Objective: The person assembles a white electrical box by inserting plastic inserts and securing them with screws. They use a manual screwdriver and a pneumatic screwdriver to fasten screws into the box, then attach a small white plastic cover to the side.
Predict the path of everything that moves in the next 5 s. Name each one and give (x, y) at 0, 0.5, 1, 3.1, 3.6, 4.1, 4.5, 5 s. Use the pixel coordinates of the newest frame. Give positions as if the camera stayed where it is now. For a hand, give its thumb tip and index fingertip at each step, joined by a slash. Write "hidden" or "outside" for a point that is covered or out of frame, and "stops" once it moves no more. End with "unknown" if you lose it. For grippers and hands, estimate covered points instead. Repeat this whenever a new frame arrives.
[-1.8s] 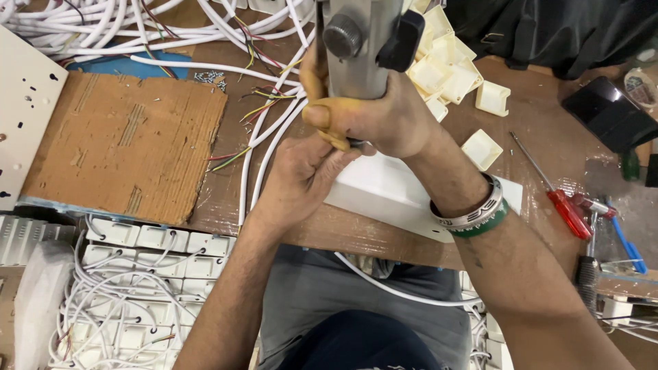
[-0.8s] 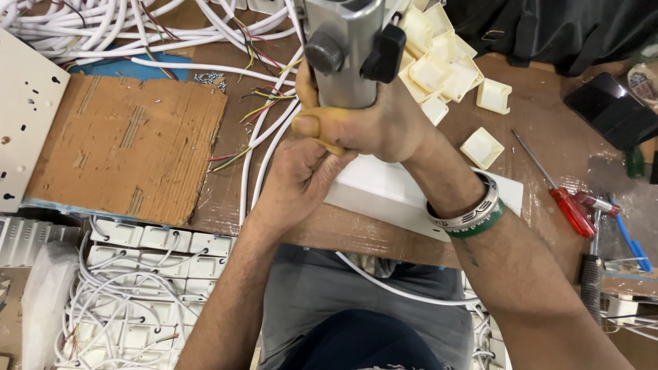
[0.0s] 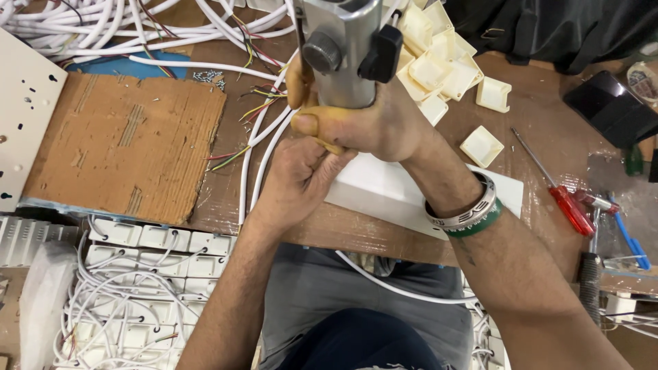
silver pneumatic screwdriver: (342, 64) (346, 62) (344, 61) (555, 200) (559, 217) stops
white electrical box: (411, 195) (412, 195) (411, 195) (462, 190) (448, 199) (391, 250) (385, 252) (408, 198)
left hand: (347, 154)/(340, 165) (348, 154)/(340, 165) (346, 154)/(341, 162) outside (362, 131)/(359, 129) (290, 210)/(308, 210) (328, 264)/(311, 229) (350, 231)/(336, 160)
right hand: (301, 130)/(301, 105) (304, 130)/(306, 106) (298, 129)/(298, 97) (550, 214)/(585, 199) (530, 226)/(509, 191) (494, 260)/(445, 255) (437, 291)/(436, 270) (429, 259)/(460, 240)

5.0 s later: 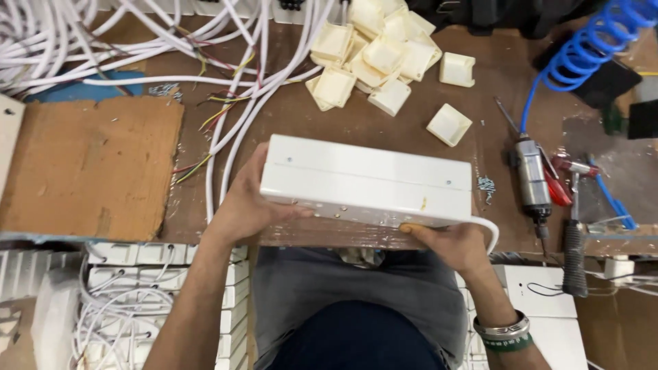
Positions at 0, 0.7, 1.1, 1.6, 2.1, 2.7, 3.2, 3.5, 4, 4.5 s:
white electrical box: (367, 183) (359, 183) (362, 187) (360, 182) (360, 205) (351, 247) (366, 204) (367, 185) (370, 173) (363, 165)
left hand: (311, 224)/(289, 155) (312, 225)/(284, 156) (309, 223)/(280, 154) (314, 217)/(282, 160) (311, 220)/(284, 186) (255, 235)/(252, 213) (282, 174)/(260, 226) (278, 161)/(260, 138) (247, 145)/(283, 129) (240, 135)/(277, 118)
right hand: (408, 241)/(439, 217) (393, 237)/(428, 202) (394, 245)/(419, 213) (384, 234)/(410, 205) (394, 255)/(416, 229) (460, 254)/(433, 252) (473, 208)/(449, 256) (488, 189)/(473, 165) (493, 193)/(454, 158) (487, 158)/(448, 142)

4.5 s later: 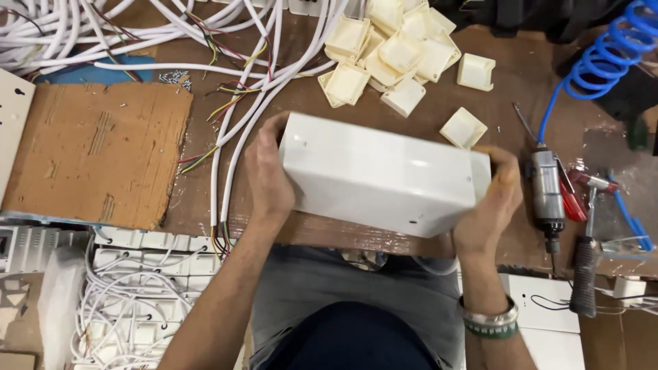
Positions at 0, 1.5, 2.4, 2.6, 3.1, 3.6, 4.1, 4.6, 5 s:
white electrical box: (382, 175) (308, 148) (314, 178) (315, 178) (321, 159) (316, 168) (372, 186) (369, 183) (361, 185)
left hand: (259, 135)/(297, 118) (222, 118)/(254, 118) (211, 117)/(235, 103) (205, 113)/(229, 97) (211, 104)/(226, 96) (216, 135)/(228, 112) (249, 187)/(283, 159) (244, 182)/(281, 160) (251, 180)/(270, 158)
right hand: (517, 174)/(474, 152) (351, 233)/(409, 169) (380, 233)/(407, 184) (378, 235)/(407, 184) (377, 206)/(423, 145) (373, 255)/(423, 158) (420, 248)/(445, 194) (415, 238)/(448, 195) (404, 242)/(439, 200)

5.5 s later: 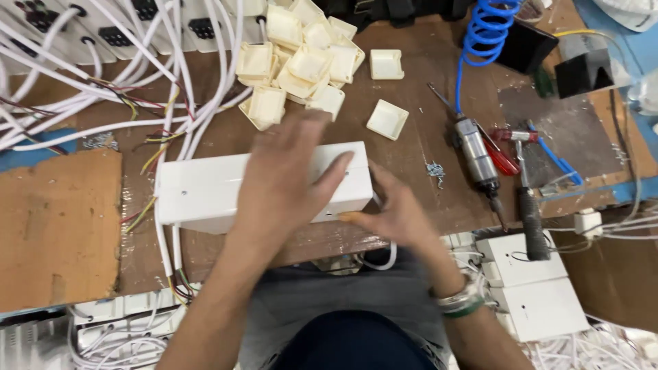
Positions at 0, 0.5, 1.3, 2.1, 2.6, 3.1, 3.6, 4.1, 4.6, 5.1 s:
small cream plastic cover: (387, 119) (388, 119) (419, 161) (394, 187) (401, 194) (405, 206) (407, 196) (380, 182) (413, 201) (349, 159)
small metal screw: hidden hidden hidden hidden hidden hidden hidden hidden (440, 208) (381, 146)
left hand: (347, 157)/(322, 122) (343, 160)/(330, 142) (398, 185)/(395, 149) (395, 200)/(395, 123) (395, 242)/(409, 158) (398, 248)/(406, 177) (401, 241)/(405, 165) (393, 191)/(403, 161) (433, 221)/(442, 207) (377, 153)/(376, 149)
right hand: (346, 226)/(359, 161) (387, 135)/(386, 119) (425, 178)/(410, 160) (381, 219)/(412, 161) (380, 232)/(402, 170) (397, 245)/(401, 185) (448, 191)/(450, 180) (443, 191)/(440, 192) (443, 212)/(434, 220) (518, 165)/(515, 146)

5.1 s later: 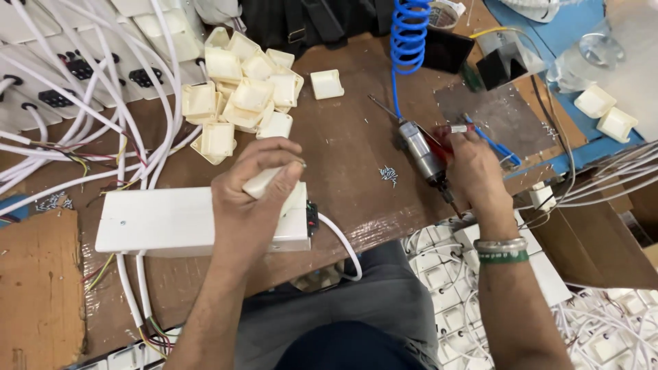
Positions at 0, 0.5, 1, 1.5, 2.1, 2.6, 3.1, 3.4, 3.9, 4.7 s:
small cream plastic cover: (269, 182) (270, 184) (261, 180) (258, 183) (260, 183) (260, 180) (319, 187) (333, 192) (312, 208) (308, 212)
red-handled screwdriver: (432, 144) (469, 135) (457, 174) (426, 205) (434, 202) (394, 221) (378, 183) (376, 179) (341, 191) (354, 195)
small metal screw: (304, 165) (308, 168) (300, 164) (300, 165) (302, 172) (299, 151) (303, 125) (305, 111) (308, 88) (304, 100)
left hand: (301, 172)/(300, 169) (306, 176)/(304, 170) (295, 170)/(297, 169) (295, 171)/(295, 170) (297, 175)/(297, 174) (284, 165)/(292, 150) (336, 185)/(321, 137) (351, 196)/(326, 140) (310, 239)/(297, 178) (301, 243)/(299, 193)
right hand: (455, 160)/(449, 144) (500, 147)/(495, 135) (447, 199)/(449, 159) (437, 234)/(439, 195) (437, 226)/(444, 186) (412, 222)/(388, 237) (326, 249)/(349, 178) (332, 231)/(347, 184) (317, 241)/(323, 199) (338, 230)/(338, 200)

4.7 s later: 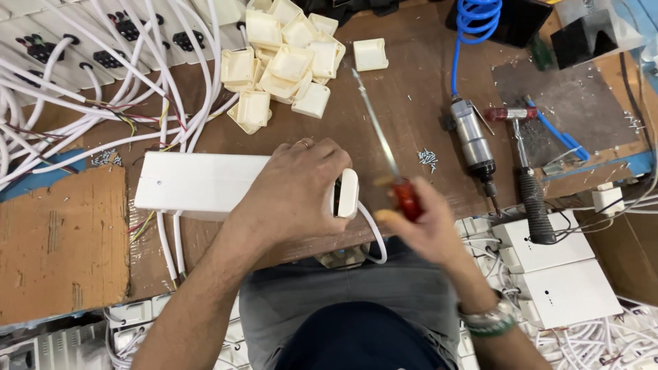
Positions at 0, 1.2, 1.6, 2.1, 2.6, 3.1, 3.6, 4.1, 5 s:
small cream plastic cover: (347, 193) (347, 196) (349, 196) (345, 197) (341, 201) (340, 199) (340, 204) stops
red-handled screwdriver: (399, 180) (479, 203) (475, 198) (461, 188) (453, 188) (451, 189) (449, 199) (453, 196) (455, 193)
small metal screw: (354, 71) (359, 179) (362, 181) (356, 180) hidden hidden hidden hidden hidden
right hand: (378, 215)/(380, 183) (493, 225)/(492, 197) (489, 220)/(486, 188) (477, 208)/(470, 177) (469, 206)/(462, 179) (464, 205)/(457, 184) (458, 203)/(457, 200) (466, 204)/(455, 200) (467, 207)/(464, 189)

